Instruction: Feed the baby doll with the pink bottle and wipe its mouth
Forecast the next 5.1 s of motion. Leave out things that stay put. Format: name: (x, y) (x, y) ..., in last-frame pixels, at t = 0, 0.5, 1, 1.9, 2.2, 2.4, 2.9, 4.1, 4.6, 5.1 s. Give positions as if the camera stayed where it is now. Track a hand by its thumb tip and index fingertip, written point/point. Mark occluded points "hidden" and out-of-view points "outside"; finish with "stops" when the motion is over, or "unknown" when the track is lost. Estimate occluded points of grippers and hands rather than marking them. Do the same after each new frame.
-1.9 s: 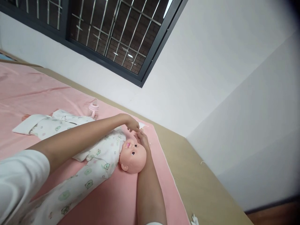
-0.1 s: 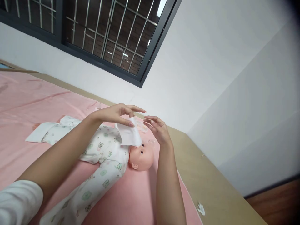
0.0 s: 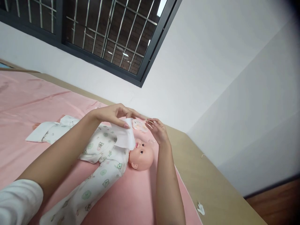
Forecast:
white wipe: (125, 134) (120, 143) (126, 144) (129, 141) (129, 141) (130, 140) (131, 139) (133, 141) (131, 141) (130, 141)
left hand: (131, 128)/(126, 127) (130, 144)/(130, 143) (134, 143)/(136, 145) (132, 142)/(135, 143) (133, 141)/(136, 142) (134, 140)/(137, 140) (135, 138)/(138, 140) (136, 139)/(141, 143) (133, 141)/(136, 144) (132, 141)/(136, 142)
right hand: (153, 122)/(152, 121) (141, 137)/(142, 133) (143, 136)/(142, 134) stops

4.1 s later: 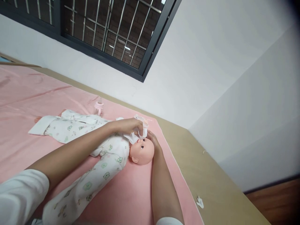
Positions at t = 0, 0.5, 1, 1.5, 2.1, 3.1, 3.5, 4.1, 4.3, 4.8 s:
white wipe: (134, 136) (132, 136) (131, 135) (132, 135) (134, 133) (136, 133) (133, 126) (131, 123) (132, 122) (142, 128)
left hand: (137, 134)/(141, 138) (133, 136)/(137, 139) (133, 136)/(137, 137) (133, 134)/(137, 136) (137, 132)/(140, 134) (133, 135)/(141, 136) (137, 123)/(140, 124) (135, 117)/(136, 117) (135, 117)/(136, 117) (121, 99)/(123, 100)
right hand: (145, 132)/(145, 130) (145, 132)/(144, 129) (146, 132)/(145, 129) (145, 132)/(144, 129) (146, 132)/(145, 129) (146, 132)/(144, 129) (151, 119)/(150, 114) (139, 119)/(141, 118) (138, 119)/(141, 116) (150, 128)/(145, 128)

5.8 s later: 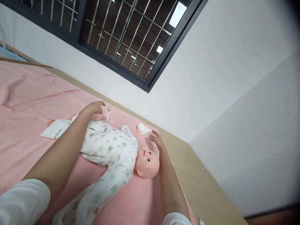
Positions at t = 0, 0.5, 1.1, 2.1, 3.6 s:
pink baby bottle: (107, 114) (108, 115) (107, 114) (150, 133) (154, 131)
clear bottle cap: hidden (160, 145) (159, 148) (179, 128) (162, 122)
left hand: (99, 113)/(104, 105) (104, 118)/(109, 110) (107, 118)/(109, 109) (147, 139)/(154, 123) (154, 139)/(158, 123)
right hand: (150, 135)/(151, 130) (153, 147)/(158, 142) (153, 150)/(160, 145) (173, 130)/(184, 118) (147, 139)/(161, 121)

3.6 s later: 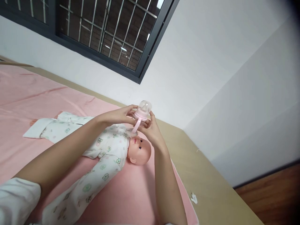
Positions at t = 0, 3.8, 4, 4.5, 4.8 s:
pink baby bottle: (141, 117) (155, 135) (157, 131) (144, 117) (139, 117)
clear bottle cap: (145, 107) (161, 129) (162, 126) (150, 108) (145, 108)
right hand: (134, 126)/(149, 108) (153, 136)/(164, 132) (153, 131)/(165, 127) (141, 123)/(154, 109) (135, 126)/(149, 106)

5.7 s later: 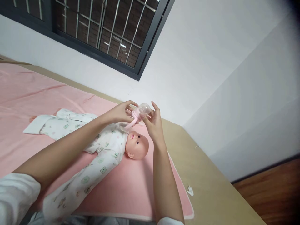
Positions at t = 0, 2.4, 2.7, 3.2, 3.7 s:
baby doll in white pajamas: (103, 140) hidden (106, 146) (106, 145) (99, 138)
pink baby bottle: (136, 116) (103, 111) (103, 111) (103, 111) hidden
clear bottle cap: (145, 109) (150, 135) stops

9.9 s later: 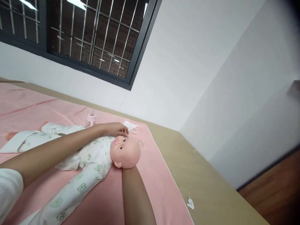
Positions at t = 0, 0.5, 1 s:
left hand: (126, 134)/(128, 135) (135, 142)/(130, 146) (136, 143)/(132, 147)

